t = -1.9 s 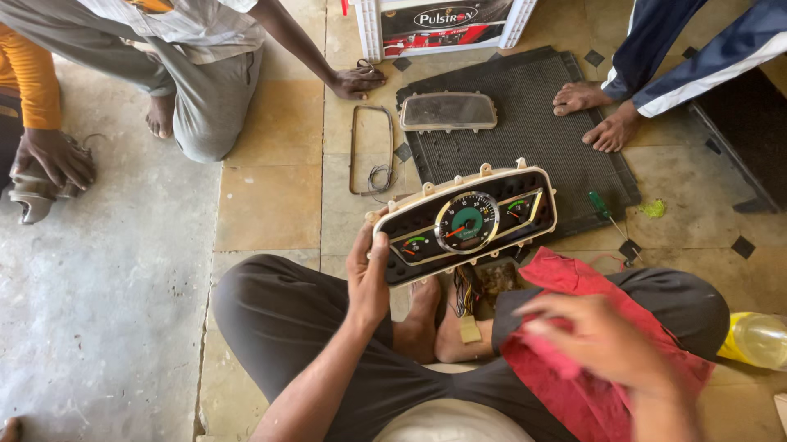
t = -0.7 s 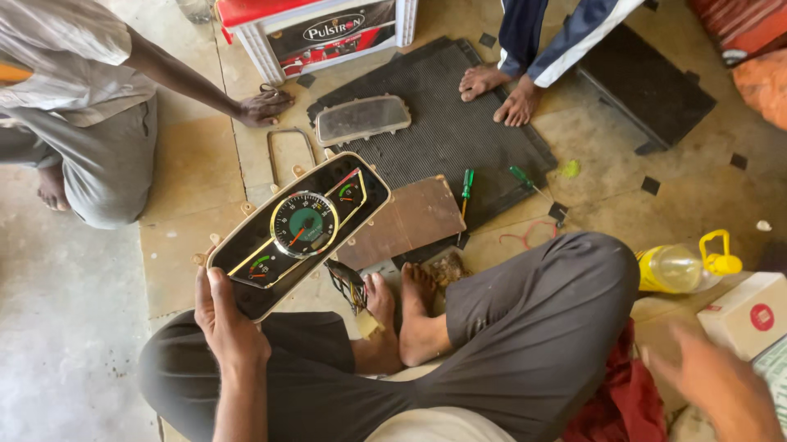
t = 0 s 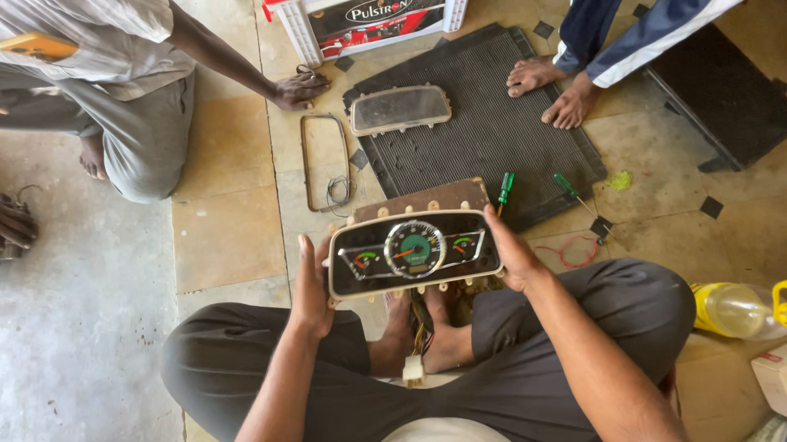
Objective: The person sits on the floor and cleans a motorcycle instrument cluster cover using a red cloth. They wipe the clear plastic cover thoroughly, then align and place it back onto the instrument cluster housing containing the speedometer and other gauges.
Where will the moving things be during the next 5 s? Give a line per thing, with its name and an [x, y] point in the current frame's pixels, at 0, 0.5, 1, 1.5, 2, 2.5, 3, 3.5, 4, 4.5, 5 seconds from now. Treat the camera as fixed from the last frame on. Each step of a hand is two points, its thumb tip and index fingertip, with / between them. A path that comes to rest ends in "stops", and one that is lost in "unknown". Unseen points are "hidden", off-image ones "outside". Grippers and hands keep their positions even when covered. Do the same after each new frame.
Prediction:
instrument cluster with gauges: [414, 252] [518, 105] [524, 114] [530, 140] [564, 175] stops
clear plastic cover: [400, 109] [400, 109] [397, 80] [404, 94] [410, 134] [583, 268] [604, 399] [396, 345] [444, 279] [420, 270] [448, 308]
red cloth: outside outside outside hidden hidden hidden outside [650, 428] [508, 373] [526, 353] [548, 361]
left hand: [301, 237]/[342, 228] [341, 164]/[341, 176] [392, 130]/[368, 93] [393, 144]/[380, 89] [391, 151]/[428, 161] [392, 265]/[469, 169] [386, 323]/[434, 190] [322, 295]/[416, 200] [397, 273]/[439, 230] [363, 265]/[408, 210] [388, 285]/[428, 225]
right hand: [490, 208]/[458, 218] [594, 130]/[563, 135] [587, 141]/[568, 152] [603, 168]/[574, 172] [718, 198]/[738, 196] [726, 415]/[736, 414] outside [509, 269]/[516, 255] [414, 261]/[418, 209] [396, 331]/[392, 307] [406, 235]/[402, 211]

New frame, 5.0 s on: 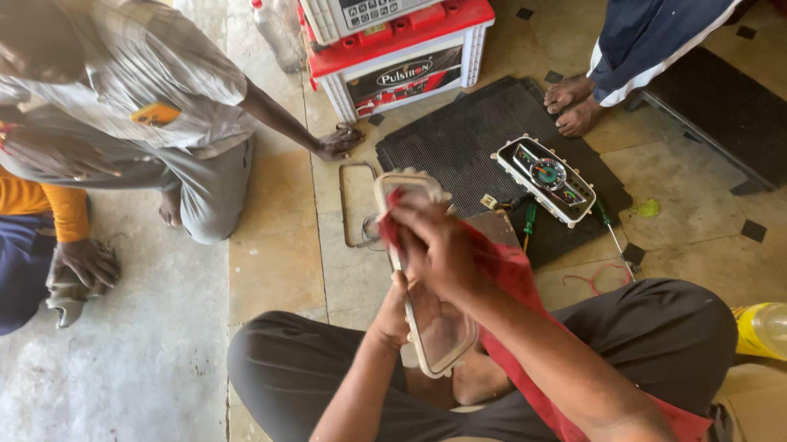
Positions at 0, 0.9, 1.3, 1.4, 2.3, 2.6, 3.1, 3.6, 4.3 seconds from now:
clear plastic cover: [427, 273] [407, 265] [380, 255] [386, 255] [385, 250] [395, 252] [393, 263] [416, 277] [379, 259]
red cloth: [523, 325] [543, 355] [504, 352] [538, 362] [535, 350] [540, 355] [543, 356] [454, 353] [493, 376]
left hand: [390, 280]/[429, 237] [408, 288]/[399, 229] [354, 288]/[387, 215] [365, 291]/[391, 216] [385, 309]/[381, 216] [387, 296]/[396, 218] [372, 298]/[394, 225] [367, 303]/[423, 247] [322, 284]/[395, 221]
right hand: [402, 234]/[396, 213] [427, 322]/[429, 314] [476, 266]/[482, 256] [434, 282]/[438, 270] [416, 305]/[411, 288] [421, 283]/[420, 271] [423, 295]/[412, 264] [404, 210]/[410, 198] [437, 340]/[432, 333]

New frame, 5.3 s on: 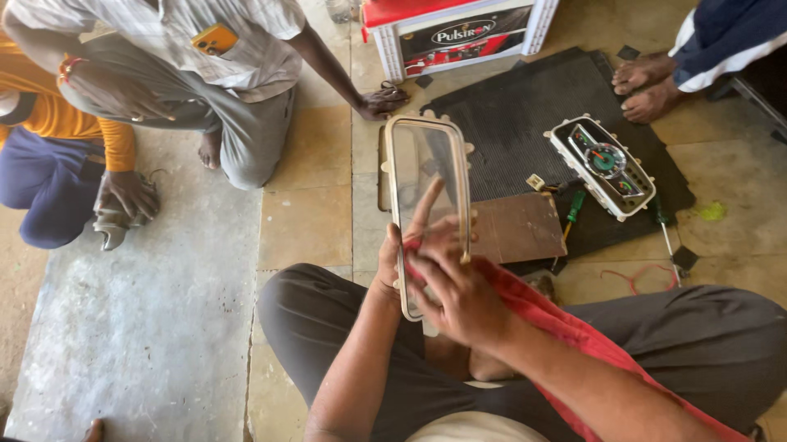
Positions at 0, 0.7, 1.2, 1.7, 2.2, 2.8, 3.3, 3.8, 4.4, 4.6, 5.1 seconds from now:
clear plastic cover: [429, 217] [431, 212] [432, 214] [469, 233] [475, 238] [460, 230] [440, 223] [464, 238] [418, 218] [419, 217] [439, 228]
red cloth: [559, 338] [581, 344] [539, 337] [552, 320] [517, 327] [540, 342] [549, 338] [530, 330] [577, 354] [530, 346] [558, 332]
left hand: [389, 228]/[442, 178] [389, 226]/[436, 176] [379, 229]/[447, 179] [443, 247]/[480, 208] [442, 257]/[487, 218] [433, 249]/[470, 201] [408, 245]/[451, 188] [453, 274]/[468, 203] [383, 247]/[429, 183] [358, 242]/[433, 181] [378, 245]/[452, 199]
right hand: [413, 286]/[414, 254] [458, 308]/[445, 289] [510, 266]/[497, 254] [457, 238]/[456, 225] [482, 198]/[486, 178] [479, 228]/[485, 213] [526, 252]/[517, 244] [491, 189]/[495, 170] [446, 327]/[433, 320] [481, 285]/[466, 270] [424, 320]/[412, 304]

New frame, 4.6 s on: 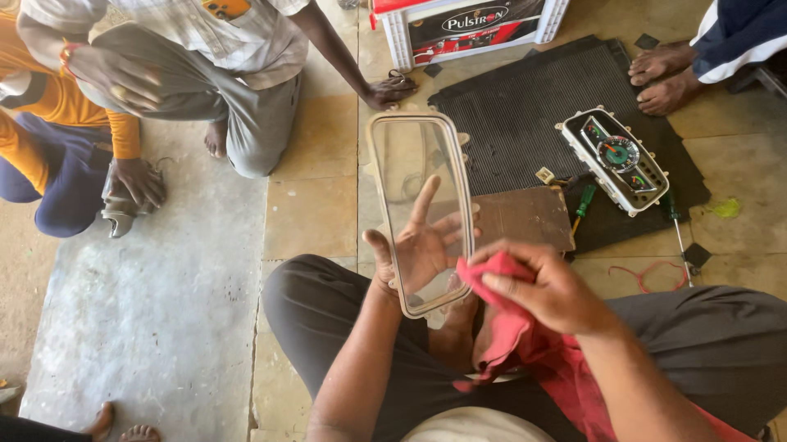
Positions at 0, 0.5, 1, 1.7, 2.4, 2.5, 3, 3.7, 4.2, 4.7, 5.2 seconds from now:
clear plastic cover: [422, 212] [443, 223] [467, 232] [454, 209] [458, 215] [460, 216] [482, 253] [465, 254] [447, 240] [452, 239] [457, 235]
red cloth: [535, 344] [562, 329] [587, 345] [580, 333] [520, 320] [578, 339] [551, 332] [562, 315] [566, 319] [563, 322] [563, 327]
left hand: [360, 237]/[436, 175] [380, 240]/[456, 194] [424, 249]/[480, 215] [421, 222]/[456, 185] [438, 220]/[453, 185] [443, 225]/[450, 184] [455, 238]/[491, 217] [411, 246]/[482, 217] [362, 241]/[475, 204] [354, 262]/[479, 210] [371, 278]/[482, 205]
right hand: [485, 282]/[470, 267] [426, 316]/[415, 300] [453, 230]/[458, 191] [471, 295]/[457, 280] [502, 249]/[494, 238] [470, 284]/[468, 272] [512, 177]/[528, 174] [566, 201]/[566, 192] [611, 220]/[602, 220] [601, 226]/[593, 227] [600, 229]/[595, 228]

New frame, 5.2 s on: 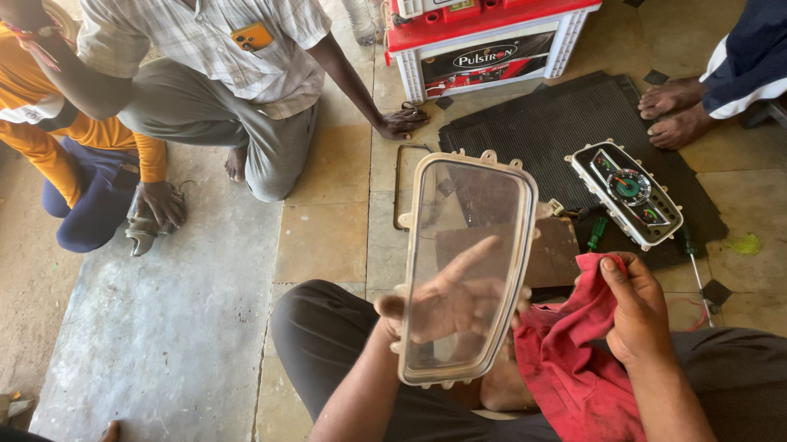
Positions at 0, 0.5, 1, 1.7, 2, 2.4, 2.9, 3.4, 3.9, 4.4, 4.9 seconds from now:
clear plastic cover: [467, 268] [492, 240] [499, 245] [387, 240] [376, 237] [380, 234] [371, 238] [424, 250] [446, 258] [469, 270] [466, 276]
red cloth: [572, 362] [568, 374] [557, 368] [566, 379] [568, 389] [580, 391] [570, 383] [559, 393] [563, 385] [538, 386] [533, 383]
left hand: [383, 308]/[492, 237] [482, 299]/[442, 204] [485, 304]/[441, 213] [390, 265]/[403, 203] [345, 253]/[398, 198] [353, 248]/[406, 203] [351, 251]/[392, 207] [376, 262]/[445, 213] [386, 258]/[476, 226] [417, 272]/[498, 264] [411, 284]/[496, 276]
right hand: [608, 264]/[603, 263] [584, 280]/[573, 255] [578, 261]/[557, 260] [478, 298]/[458, 307] [467, 306]/[459, 314] [465, 277]/[467, 270] [441, 335]/[438, 323] [471, 330]/[467, 292] [440, 374]/[429, 296] [448, 279]/[468, 191] [448, 276]/[469, 192]

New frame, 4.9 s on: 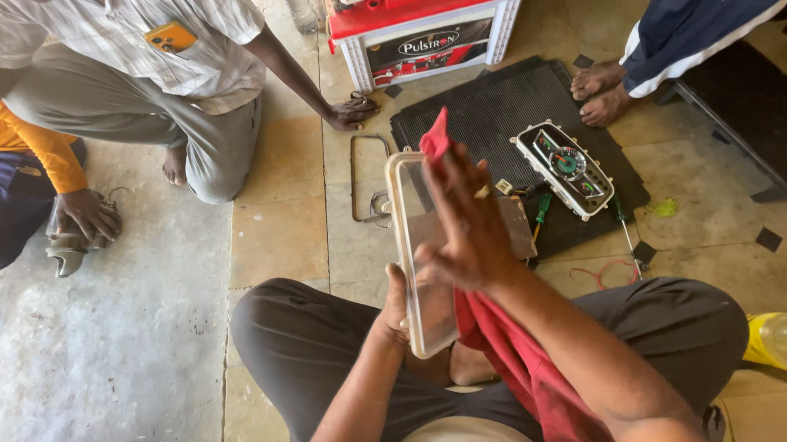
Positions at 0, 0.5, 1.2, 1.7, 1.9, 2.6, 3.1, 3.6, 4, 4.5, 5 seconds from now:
clear plastic cover: [435, 253] [456, 264] [407, 242] [444, 261] [408, 246] [379, 234] [414, 238] [430, 253] [407, 233] [400, 228] [483, 239]
red cloth: [504, 344] [529, 345] [517, 322] [504, 345] [506, 309] [526, 372] [533, 311] [524, 398] [537, 393] [530, 384] [540, 392]
left hand: [382, 266]/[464, 251] [403, 266]/[477, 273] [339, 257]/[443, 223] [404, 272]/[475, 254] [359, 260]/[442, 234] [326, 259]/[409, 207] [355, 260]/[442, 223] [389, 263]/[450, 256] [370, 264]/[440, 218] [356, 240]/[424, 199] [499, 298]/[416, 229]
right hand: [416, 251]/[430, 167] [433, 275]/[443, 174] [527, 303]/[518, 272] [419, 241]/[443, 147] [391, 359]/[395, 269] [460, 328]/[440, 303] [404, 395]/[384, 314] [374, 334]/[367, 231] [425, 267]/[455, 215] [486, 331]/[472, 325] [517, 261]/[490, 235]

